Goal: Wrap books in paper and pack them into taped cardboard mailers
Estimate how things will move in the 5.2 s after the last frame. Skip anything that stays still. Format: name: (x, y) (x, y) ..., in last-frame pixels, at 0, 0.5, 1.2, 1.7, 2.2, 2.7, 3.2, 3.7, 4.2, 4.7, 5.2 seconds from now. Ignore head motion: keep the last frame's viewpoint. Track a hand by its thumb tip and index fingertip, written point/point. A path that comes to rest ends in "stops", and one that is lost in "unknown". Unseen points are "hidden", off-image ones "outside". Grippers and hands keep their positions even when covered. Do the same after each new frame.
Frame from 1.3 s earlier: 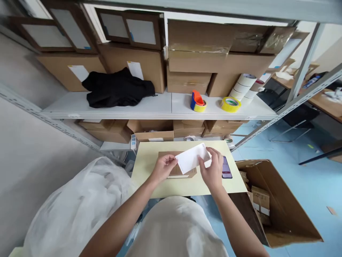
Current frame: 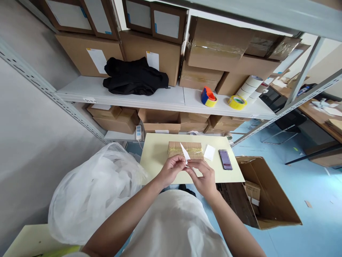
white shipping label: (185, 153) (183, 145) (189, 139) (188, 138) (187, 139) (195, 150) (202, 143) (213, 139) (199, 142) (193, 159) (190, 168)
white label backing paper: hidden hidden hidden hidden hidden (187, 140) (179, 132) (164, 116) hidden hidden hidden
left hand: (188, 162)/(185, 165) (189, 158)/(188, 163) (193, 148)/(192, 150) (194, 147)/(193, 150) (194, 150)/(193, 156) (186, 149)/(183, 153) (170, 128)/(169, 130) (162, 116)/(164, 116) (203, 154)/(203, 148) (184, 158)/(182, 160) (178, 166)/(178, 166)
right hand: (188, 169)/(186, 165) (191, 159)/(188, 159) (195, 152)/(191, 147) (196, 151)/(192, 147) (195, 152)/(193, 150) (207, 151)/(206, 155) (215, 147)/(214, 150) (217, 145)/(216, 147) (203, 148)/(201, 149) (205, 160)/(209, 153) (204, 165)/(204, 169)

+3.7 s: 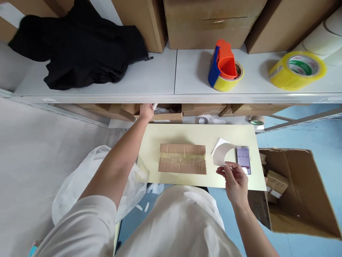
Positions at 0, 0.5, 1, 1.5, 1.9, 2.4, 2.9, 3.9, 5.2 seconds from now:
white shipping label: (222, 153) (191, 169) (177, 199) (176, 202) (180, 178) (182, 158) (181, 159) (184, 157) (200, 171)
taped cardboard mailer: (182, 158) (182, 158) (182, 158) (182, 158) (182, 158) (182, 158) (182, 158) (182, 158) (201, 173)
left hand: (152, 106)/(154, 107) (193, 193)/(195, 182) (160, 201)/(161, 196) (160, 196)/(161, 193) (165, 175)/(160, 164) (170, 156)/(167, 150) (170, 157)/(168, 151) (178, 161)/(176, 147) (184, 167)/(179, 156)
right hand: (227, 167)/(225, 166) (195, 183)/(193, 179) (195, 206)/(205, 190) (195, 206)/(196, 205) (195, 179)/(196, 180) (196, 158)/(196, 159) (196, 159)/(196, 160) (191, 162)/(197, 151) (232, 190)/(231, 179)

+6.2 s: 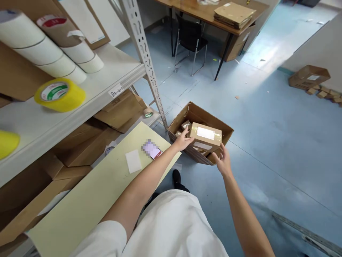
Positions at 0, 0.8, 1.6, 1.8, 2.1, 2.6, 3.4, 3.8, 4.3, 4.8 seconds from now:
turquoise children's picture book: outside outside outside outside outside outside outside outside outside (74, 248)
left hand: (193, 138)/(186, 127) outside outside outside outside outside outside unknown
right hand: (212, 154)/(219, 144) (100, 244)/(104, 233) outside outside outside outside outside outside outside (45, 236)/(60, 222)

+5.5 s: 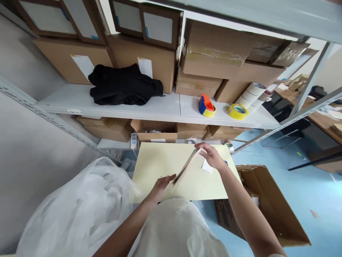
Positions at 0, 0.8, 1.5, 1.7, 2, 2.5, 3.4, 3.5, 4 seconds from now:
turquoise children's picture book: (186, 166) (189, 162) (200, 166) (200, 170) (195, 164) (191, 166) (160, 161) (155, 159) (148, 155)
left hand: (169, 178)/(173, 180) (173, 176)/(169, 175) (180, 177)/(177, 175) (181, 177)/(179, 176) (174, 172)/(179, 168) (176, 173)/(177, 170) (151, 166)/(152, 167) unknown
right hand: (198, 152)/(196, 151) (207, 153)/(203, 146) (216, 156)/(211, 145) (215, 154)/(211, 150) (206, 151)/(202, 150) (208, 156)/(202, 147) (167, 163)/(168, 164) (162, 161)/(162, 162) (156, 158)/(155, 158)

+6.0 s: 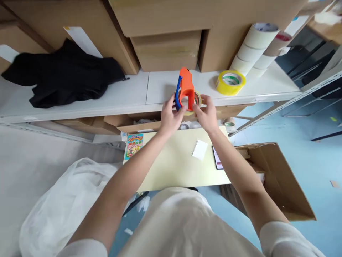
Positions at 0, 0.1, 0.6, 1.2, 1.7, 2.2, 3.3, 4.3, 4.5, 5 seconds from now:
orange and blue tape dispenser: (186, 93) (190, 115) (189, 162) stops
translucent white wrapping sheet: hidden hidden hidden hidden hidden hidden hidden (19, 239) (24, 237) (1, 232)
left hand: (186, 107)/(178, 95) (188, 132)/(180, 118) (189, 170)/(185, 162) (189, 171)/(185, 163) (186, 175)/(179, 168) (151, 197)/(149, 187) (74, 224)/(79, 217) (47, 228)/(33, 214) (51, 230)/(44, 214) (11, 254)/(1, 243)
right hand: (194, 105)/(197, 96) (195, 131)/(202, 118) (194, 171)/(196, 162) (194, 171)/(198, 162) (195, 172)/(202, 160) (170, 176)/(167, 173) (82, 218)/(80, 217) outside outside outside

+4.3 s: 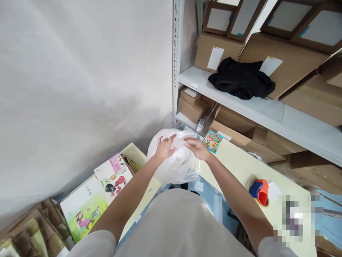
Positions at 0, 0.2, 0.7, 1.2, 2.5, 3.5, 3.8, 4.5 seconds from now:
turquoise children's picture book: (212, 141) (212, 141) (212, 141) (212, 141) (212, 141) (212, 141) (213, 141) (232, 168)
translucent white wrapping sheet: (179, 143) (182, 145) (212, 137) (230, 163) (223, 171) (222, 167) stops
left hand: (176, 149)/(176, 136) (169, 151)/(171, 139) (175, 148)/(181, 139) (196, 149)/(193, 146) (209, 164)/(209, 154) unknown
right hand: (185, 145)/(180, 146) (196, 141)/(189, 141) (245, 136)/(240, 131) (276, 187)/(275, 186) (240, 178)/(243, 173) (218, 150)/(219, 148) (218, 146)/(217, 145) (240, 179)/(238, 180)

